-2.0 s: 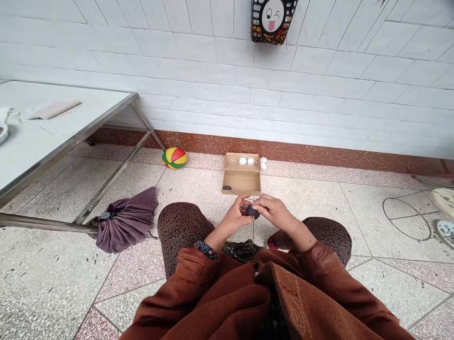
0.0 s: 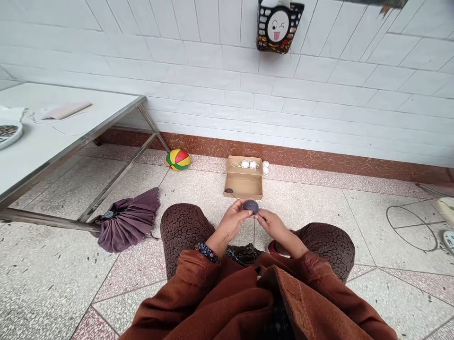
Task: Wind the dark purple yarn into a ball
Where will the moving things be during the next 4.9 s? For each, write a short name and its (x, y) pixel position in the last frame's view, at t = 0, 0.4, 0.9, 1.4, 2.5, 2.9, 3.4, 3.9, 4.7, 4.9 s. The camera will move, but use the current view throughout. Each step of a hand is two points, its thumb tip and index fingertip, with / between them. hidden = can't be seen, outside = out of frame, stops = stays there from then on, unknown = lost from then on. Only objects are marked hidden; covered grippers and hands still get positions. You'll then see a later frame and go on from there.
dark purple yarn ball: (250, 207) (250, 212) (241, 205) (259, 224) (248, 208) (242, 190) (242, 168) (250, 171) (253, 171) (250, 165)
left hand: (253, 212)/(252, 201) (253, 220)/(254, 206) (244, 209)/(242, 198) (258, 232)/(258, 201) (248, 214)/(250, 198) (246, 197)/(245, 184) (245, 172)/(244, 162) (251, 176)/(250, 154) (253, 177)/(252, 155) (250, 169)/(252, 159)
right hand: (255, 216)/(255, 221) (256, 218)/(254, 220) (250, 231)/(252, 236) (259, 198)/(258, 203) (252, 210)/(251, 215) (252, 206)/(250, 209) (247, 182)/(248, 188) (253, 155)/(252, 160) (255, 157)/(254, 162) (252, 164)/(252, 168)

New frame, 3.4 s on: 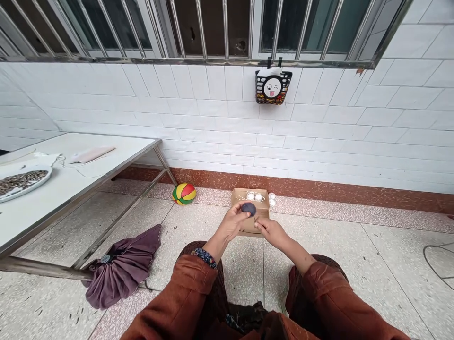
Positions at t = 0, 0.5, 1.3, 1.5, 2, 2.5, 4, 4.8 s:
dark purple yarn ball: (248, 210) (257, 211) (260, 213) (256, 206) (253, 206) (254, 202) (260, 206) (264, 211)
left hand: (251, 215)/(250, 203) (258, 218)/(256, 193) (260, 220)/(258, 195) (256, 210)/(258, 199) (258, 212)/(254, 200) (256, 206)/(255, 197) (261, 211)/(261, 198) (265, 216)/(263, 199)
right hand: (254, 225)/(256, 231) (259, 195)/(258, 200) (261, 197)/(260, 202) (259, 203)/(259, 208) (260, 205)/(258, 210) (257, 210)/(255, 214) (262, 203)/(261, 208) (263, 201)/(263, 205)

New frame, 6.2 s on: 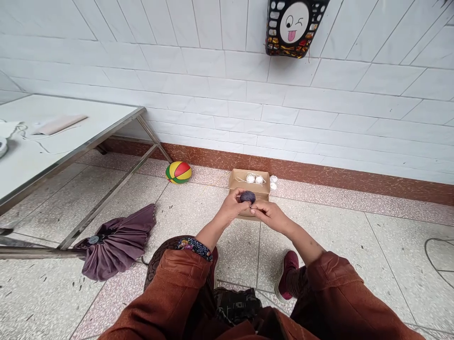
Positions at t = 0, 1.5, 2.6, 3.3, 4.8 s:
dark purple yarn ball: (248, 197) (259, 212) (258, 214) (249, 208) (245, 200)
left hand: (252, 204)/(249, 193) (259, 217)/(260, 196) (258, 218)/(261, 194) (252, 213)/(254, 196) (246, 201)/(248, 195)
right hand: (251, 211)/(251, 215) (260, 200)/(259, 202) (260, 200)/(260, 204) (259, 203)/(257, 208) (253, 213)/(255, 219)

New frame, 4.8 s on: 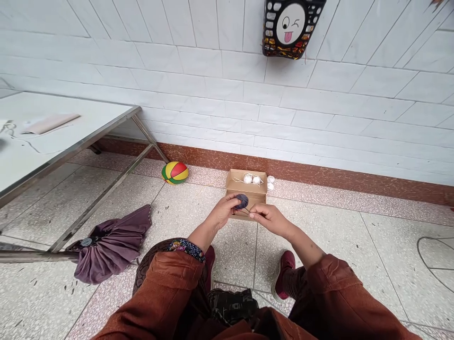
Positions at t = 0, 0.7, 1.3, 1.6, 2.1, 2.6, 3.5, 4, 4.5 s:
dark purple yarn ball: (241, 201) (246, 201) (255, 214) (241, 196) (254, 219) (240, 199) (241, 201) (250, 207) (248, 212)
left hand: (242, 202)/(245, 196) (245, 202)/(249, 196) (252, 216)/(259, 197) (242, 198)/(242, 192) (252, 219)/(257, 195) (241, 199)/(242, 195) (243, 203)/(245, 195) (249, 211)/(255, 197) (251, 215)/(251, 198)
right hand: (249, 214)/(251, 220) (250, 209)/(249, 214) (254, 201)/(255, 208) (249, 210)/(249, 215) (258, 198)/(256, 203) (248, 214)/(248, 219) (250, 212)/(250, 215) (254, 204)/(253, 210) (253, 206)/(253, 211)

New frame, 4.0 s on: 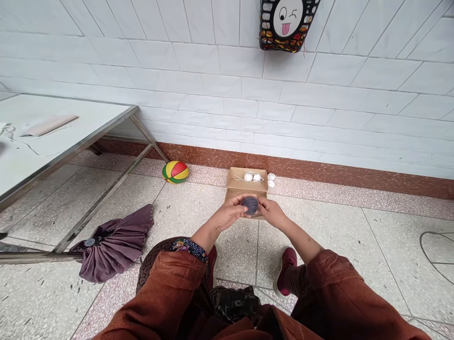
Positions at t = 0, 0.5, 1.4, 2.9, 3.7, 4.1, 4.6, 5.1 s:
dark purple yarn ball: (250, 205) (248, 210) (247, 205) (249, 201) (256, 211) (239, 197) (255, 209) (239, 196)
left hand: (249, 209)/(255, 195) (251, 213)/(252, 196) (252, 208)/(250, 203) (249, 205)/(251, 194) (253, 215)/(257, 193) (240, 198)/(239, 193) (254, 213)/(256, 191) (239, 196)/(239, 191)
right hand: (254, 203)/(254, 209) (254, 204)/(253, 209) (251, 208)/(251, 212) (254, 206)/(255, 212) (256, 199)/(255, 205) (246, 222)/(248, 228) (257, 199)/(257, 205) (247, 224)/(247, 228)

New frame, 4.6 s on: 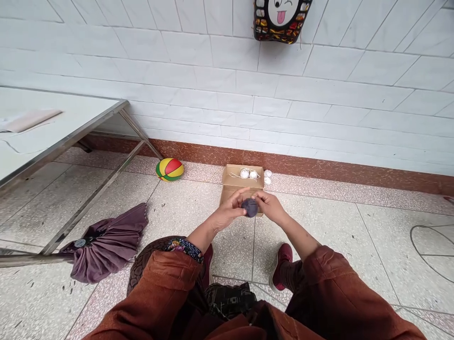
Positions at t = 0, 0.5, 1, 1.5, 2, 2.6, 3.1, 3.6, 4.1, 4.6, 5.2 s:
dark purple yarn ball: (250, 207) (234, 194) (249, 207) (238, 196) (248, 204) (247, 209) (241, 198) (252, 216) (239, 196) (249, 210) (242, 198)
left hand: (248, 212)/(251, 188) (234, 194)/(234, 189) (247, 211)/(252, 191) (239, 196)/(240, 191) (246, 209)/(253, 194) (249, 214)/(250, 191) (240, 202)/(243, 192) (249, 221)/(253, 191) (239, 201)/(239, 193) (249, 216)/(251, 196) (242, 201)/(242, 194)
right hand: (252, 197)/(251, 203) (242, 222)/(242, 226) (254, 196)/(254, 202) (243, 215)/(244, 220) (253, 197)/(253, 203) (250, 199)/(248, 204) stops

